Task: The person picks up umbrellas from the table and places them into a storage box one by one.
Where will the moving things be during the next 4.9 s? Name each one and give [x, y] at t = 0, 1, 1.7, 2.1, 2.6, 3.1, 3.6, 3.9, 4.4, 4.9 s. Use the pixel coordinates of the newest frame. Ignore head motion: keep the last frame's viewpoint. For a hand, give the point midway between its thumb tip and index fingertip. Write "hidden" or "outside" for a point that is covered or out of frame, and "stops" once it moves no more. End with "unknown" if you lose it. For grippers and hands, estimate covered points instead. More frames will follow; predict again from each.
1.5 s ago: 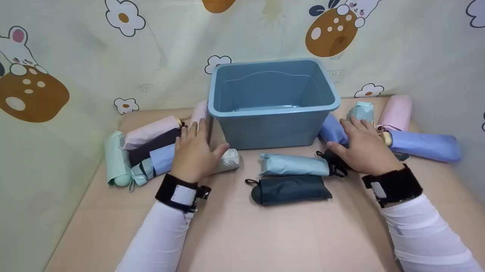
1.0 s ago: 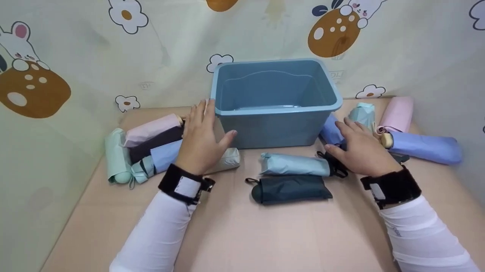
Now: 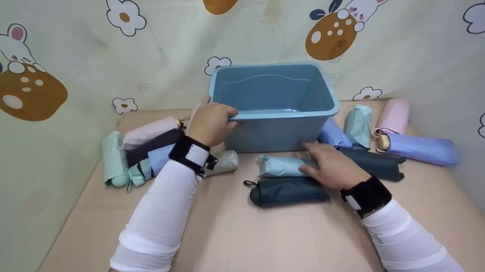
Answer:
light blue folded umbrella: [292, 167] [293, 164] [310, 81] [305, 71] [300, 83] [299, 87] hidden hidden hidden hidden
right hand: [300, 157] [295, 165] [311, 98] [309, 77] [303, 88] [304, 92] [309, 92] [305, 92] [305, 92] [340, 116]

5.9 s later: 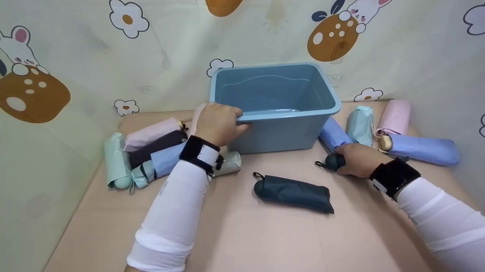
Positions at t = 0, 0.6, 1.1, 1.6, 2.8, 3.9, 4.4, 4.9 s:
dark green folded umbrella: [365, 165] [370, 157] [381, 74] [307, 62] [287, 104] [285, 108] stops
right hand: [334, 170] [343, 148] [386, 59] [316, 55] [289, 97] [294, 103] [311, 96] [345, 86]

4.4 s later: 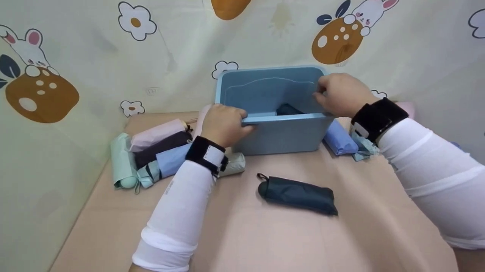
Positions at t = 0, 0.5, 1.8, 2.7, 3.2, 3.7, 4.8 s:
pale teal folded umbrella: [364, 144] [364, 144] [364, 144] [364, 144] [364, 144] [364, 144] [365, 126]
right hand: [315, 99] [350, 88] [359, 129] [346, 147] stops

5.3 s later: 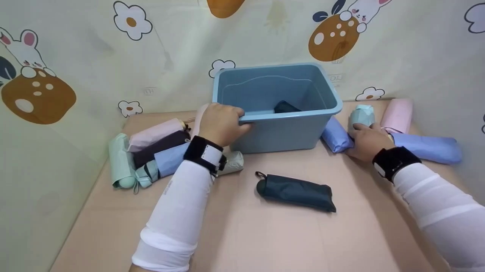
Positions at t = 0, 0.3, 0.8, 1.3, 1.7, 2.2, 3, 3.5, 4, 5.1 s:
right hand: [343, 145] [344, 147] [344, 148] [330, 139] [327, 140] [323, 140] [323, 135] [321, 136] [328, 141] [337, 142]

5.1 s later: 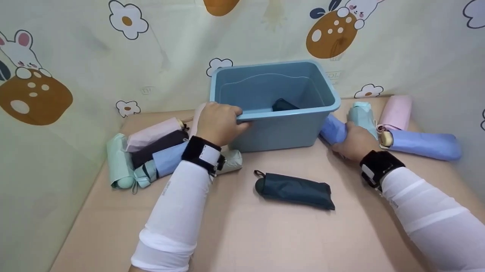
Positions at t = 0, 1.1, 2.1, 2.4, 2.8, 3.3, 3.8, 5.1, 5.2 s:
periwinkle blue folded umbrella: [334, 131] [363, 101] [303, 74] [300, 80] [300, 85] [296, 94] [297, 96] [267, 108] [267, 108]
right hand: [336, 140] [367, 112] [310, 81] [309, 83] [309, 84] [305, 89] stops

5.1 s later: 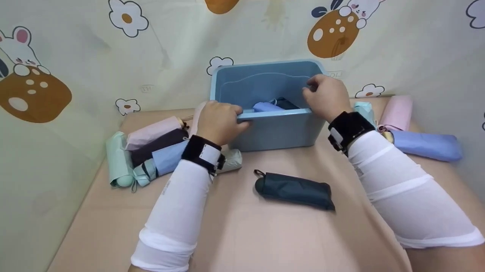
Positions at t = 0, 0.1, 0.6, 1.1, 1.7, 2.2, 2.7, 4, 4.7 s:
pale teal folded umbrella: [365, 113] [365, 113] [365, 113] [365, 113] [354, 125] [357, 124] [358, 124] [347, 127] [347, 128]
right hand: [303, 89] [304, 87] [326, 96] [346, 106] [353, 132] [356, 137] [354, 136] [351, 135] [352, 132]

